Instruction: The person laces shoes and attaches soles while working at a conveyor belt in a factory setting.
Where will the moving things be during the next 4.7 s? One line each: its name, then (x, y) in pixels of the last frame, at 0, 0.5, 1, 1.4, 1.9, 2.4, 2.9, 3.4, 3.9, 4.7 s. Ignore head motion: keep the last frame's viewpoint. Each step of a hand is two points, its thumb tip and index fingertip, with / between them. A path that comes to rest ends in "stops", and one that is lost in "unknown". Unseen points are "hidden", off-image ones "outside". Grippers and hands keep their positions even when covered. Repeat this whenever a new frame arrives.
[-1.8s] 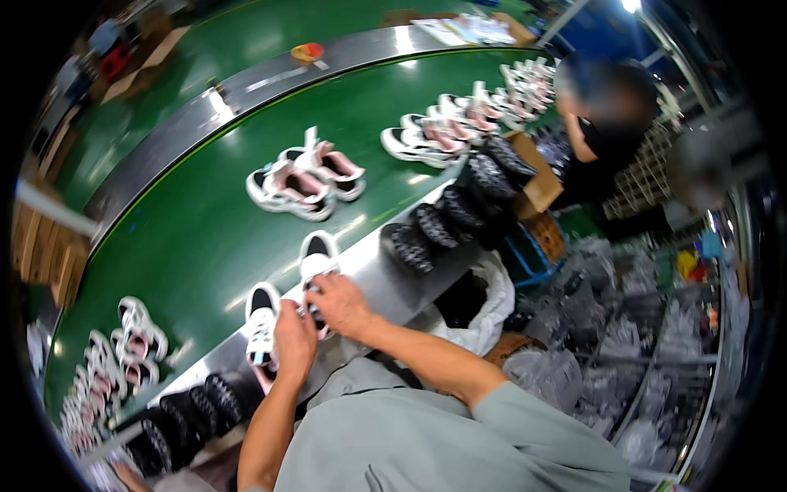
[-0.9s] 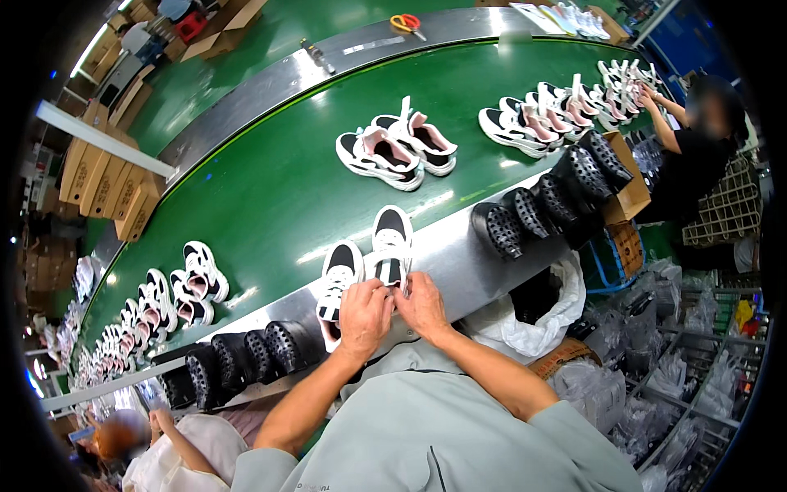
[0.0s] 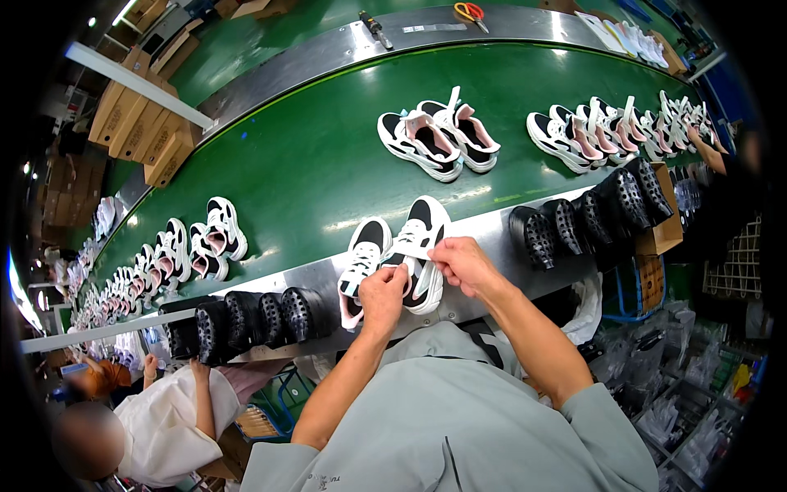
white and black sneaker, left foot: (363, 268) (363, 268) (363, 268) (363, 268) (365, 266) (364, 258) (363, 255) (318, 221) (263, 213) (263, 213)
white and black sneaker, right foot: (419, 250) (417, 248) (418, 245) (414, 243) (411, 247) (411, 247) (421, 247) (356, 213) (294, 199) (294, 199)
white and black sneaker, left foot: (419, 145) (419, 145) (419, 145) (419, 145) (419, 145) (419, 145) (419, 145) (419, 145) (389, 163) (378, 269)
white and black sneaker, right foot: (461, 134) (461, 134) (461, 134) (461, 134) (461, 134) (461, 134) (461, 134) (461, 134) (436, 163) (418, 248)
left hand: (403, 267)/(404, 277) (407, 272)/(407, 278) (411, 277)/(409, 271) (414, 284)/(404, 283) (352, 293)/(348, 289) (369, 290)/(363, 286) (384, 319)/(393, 299) (365, 263)/(353, 252) (356, 215)/(345, 206) (389, 254)/(370, 214)
right hand: (427, 251)/(434, 261) (421, 275)/(426, 284) (431, 279)/(437, 269) (425, 276)/(429, 269) (400, 293)/(409, 286) (382, 285)/(395, 288) (445, 277)/(454, 261) (447, 206)/(439, 168) (406, 184)/(411, 173) (574, 253)/(592, 247)

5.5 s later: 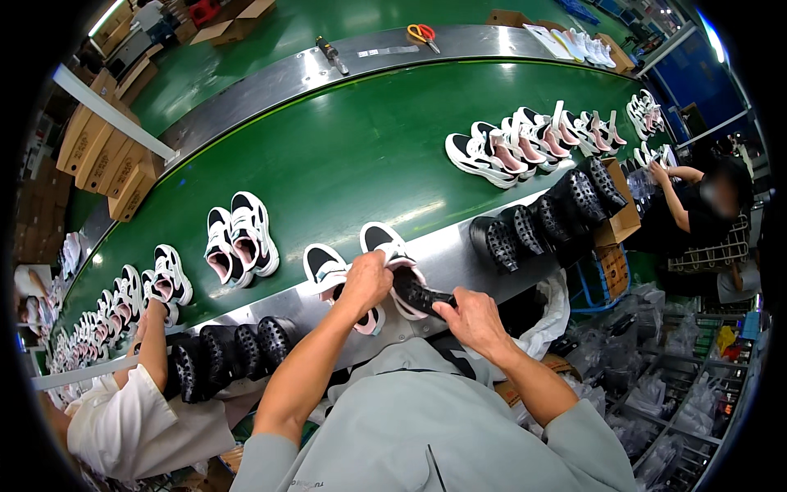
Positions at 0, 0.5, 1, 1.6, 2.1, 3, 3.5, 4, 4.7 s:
white and black sneaker, left foot: (338, 283) (338, 283) (330, 286) (349, 280) (349, 280) (378, 260) (376, 269) (379, 268) (371, 268)
white and black sneaker, right foot: (393, 264) (411, 258) (408, 262) (411, 267) (425, 255) stops
black perforated shoe insert: (421, 296) (422, 269) hidden hidden hidden hidden hidden hidden hidden
black perforated shoe insert: hidden hidden (220, 352) (217, 354) (290, 311) (402, 305) hidden hidden hidden
left hand: (384, 270)/(383, 268) (417, 283)/(395, 243) (386, 331)/(363, 307) (237, 363)/(219, 366) (313, 348)/(280, 339) (374, 262)/(357, 251) (380, 270)/(379, 267) (388, 294)/(361, 261) (360, 292)/(352, 283)
right hand: (437, 308)/(457, 309) (431, 283)/(438, 265) (426, 272)/(431, 262) (440, 301)/(450, 300) (350, 310)/(346, 306) (421, 316)/(441, 313) (396, 295)/(396, 283) (396, 293)/(411, 276) (381, 276)/(371, 275)

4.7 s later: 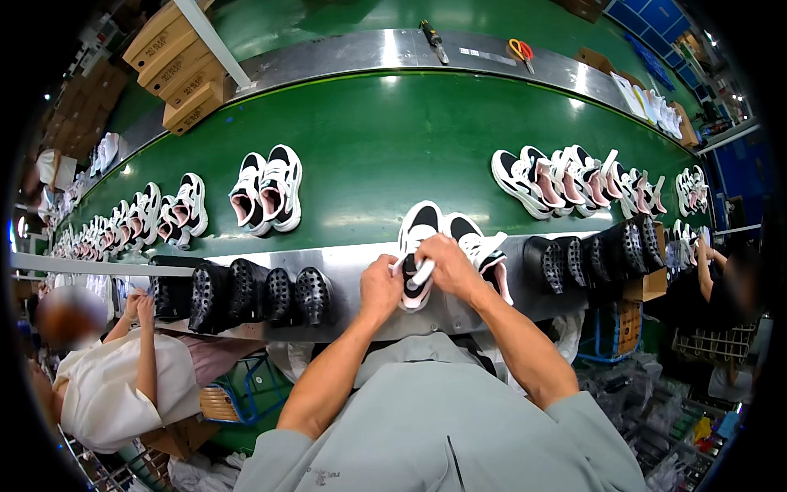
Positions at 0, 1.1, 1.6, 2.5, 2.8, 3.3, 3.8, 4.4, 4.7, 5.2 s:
white and black sneaker, left foot: (418, 252) (405, 256) (411, 264) (409, 284) (410, 286) (418, 302) (393, 269) stops
white and black sneaker, right foot: (480, 255) (480, 255) (480, 255) (480, 255) (480, 255) (480, 255) (470, 267) (459, 250) (452, 255) (449, 255)
left hand: (400, 272)/(394, 260) (413, 284)/(412, 281) (398, 296)/(401, 289) (380, 282)/(400, 244) (390, 283)/(418, 252) (389, 301)/(397, 274) (445, 296)/(434, 282) (470, 285)/(475, 268) (453, 294)/(461, 283) (450, 286)/(438, 290)
right hand: (428, 263)/(419, 258) (433, 252)/(426, 262) (431, 279)/(425, 268) (436, 292)/(438, 292) (429, 293)/(436, 299) (442, 295)/(458, 301) (479, 286)/(492, 268) (466, 288)/(479, 282) (457, 288)/(463, 291) (449, 292)/(450, 294)

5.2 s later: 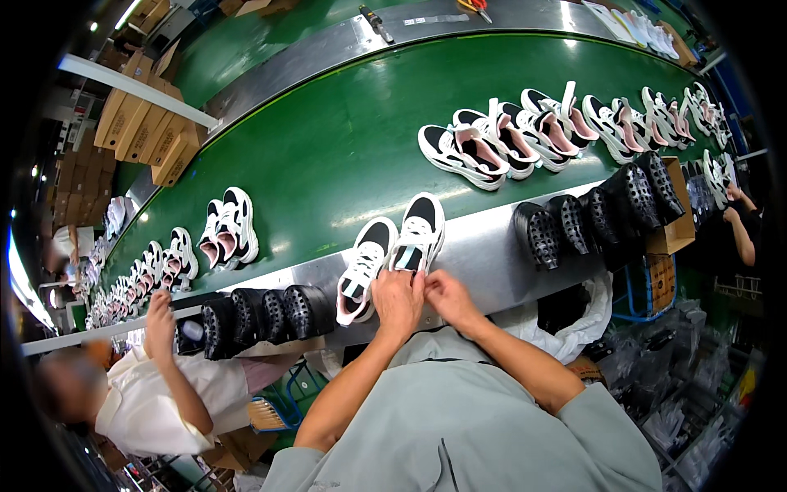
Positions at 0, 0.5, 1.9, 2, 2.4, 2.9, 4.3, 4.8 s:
white and black sneaker, left foot: (366, 269) (366, 269) (378, 249) (380, 250) (381, 246) (273, 206) (264, 214) (264, 214)
white and black sneaker, right foot: (418, 244) (420, 246) (413, 239) (414, 240) (418, 237) (303, 194) (292, 198) (292, 198)
white and black sneaker, left foot: (461, 156) (461, 156) (461, 156) (461, 156) (461, 156) (449, 159) (444, 287) (444, 287)
white and black sneaker, right foot: (496, 141) (496, 141) (496, 141) (496, 141) (496, 141) (487, 140) (460, 249) (457, 243)
black perforated shoe insert: hidden hidden hidden hidden hidden hidden (589, 222) (533, 250)
left hand: (423, 276)/(412, 282) (409, 270)/(408, 280) (419, 299)/(422, 285) (420, 297)/(422, 285) (426, 290)/(418, 275) (305, 237)/(296, 220) (464, 233)/(435, 235) (461, 229)/(435, 234)
right hand: (425, 282)/(430, 283) (428, 251)/(436, 260) (431, 266)/(435, 258) (433, 263)/(435, 256) (443, 255)/(448, 242) (489, 175)/(506, 153) (588, 243)/(611, 239) (544, 281)/(558, 279)

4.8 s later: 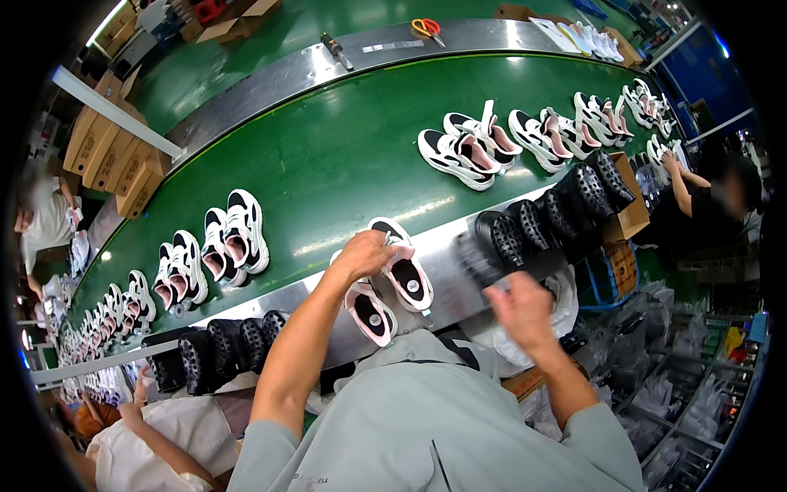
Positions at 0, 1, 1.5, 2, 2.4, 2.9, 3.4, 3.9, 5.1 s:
white and black sneaker, left foot: (365, 305) (365, 305) (374, 279) (370, 279) (370, 279) (387, 263) (375, 274) (378, 267) (368, 260)
white and black sneaker, right foot: (402, 264) (418, 248) (431, 254) (422, 251) (432, 251) stops
black perforated shoe insert: (477, 262) (428, 255) hidden hidden hidden hidden hidden hidden hidden
black perforated shoe insert: hidden hidden (262, 342) (260, 341) (352, 315) (409, 319) (393, 292) hidden hidden
left hand: (404, 250)/(380, 258) (428, 271)/(411, 245) (388, 301)/(375, 287) (273, 358)/(253, 357) (344, 324)/(321, 308) (391, 280)/(384, 277) (375, 273)/(376, 271) (384, 294)/(361, 257) (364, 288)/(355, 273)
right hand: (491, 291)/(506, 287) (434, 261)/(441, 250) (440, 270)/(455, 259) (406, 316)/(424, 312) (349, 325)/(347, 320) (416, 334)/(438, 323) (392, 297)/(401, 284) (391, 289)/(401, 269) (371, 280)/(357, 264)

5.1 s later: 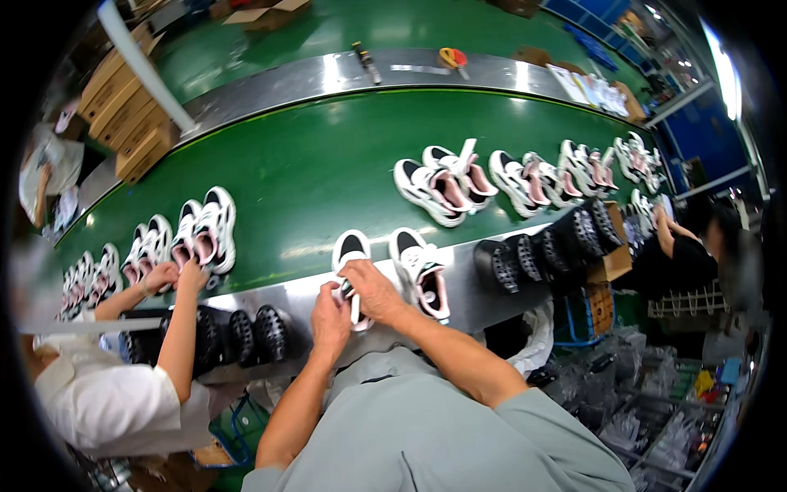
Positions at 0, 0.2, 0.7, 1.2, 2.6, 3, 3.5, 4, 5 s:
white and black sneaker, left foot: (353, 273) (356, 273) (353, 275) (353, 278) (358, 326) (371, 332) (350, 304) stops
white and black sneaker, right foot: (421, 273) (421, 273) (421, 273) (421, 273) (421, 273) (421, 273) (412, 276) (414, 275) (404, 277)
left hand: (345, 300)/(338, 285) (345, 297)/(347, 277) (356, 298)/(360, 284) (353, 311)/(354, 302) (345, 328)/(356, 293) (351, 332)/(351, 303) (387, 315)/(379, 308) (402, 302)/(401, 291) (405, 303)/(393, 308)
right hand: (353, 294)/(343, 276) (359, 293)/(352, 270) (380, 269)/(375, 278) (385, 275)/(376, 283) (370, 317)/(377, 315) (368, 323)/(377, 320) (419, 303)/(431, 297) (415, 302)/(420, 284) (399, 308)/(402, 310)

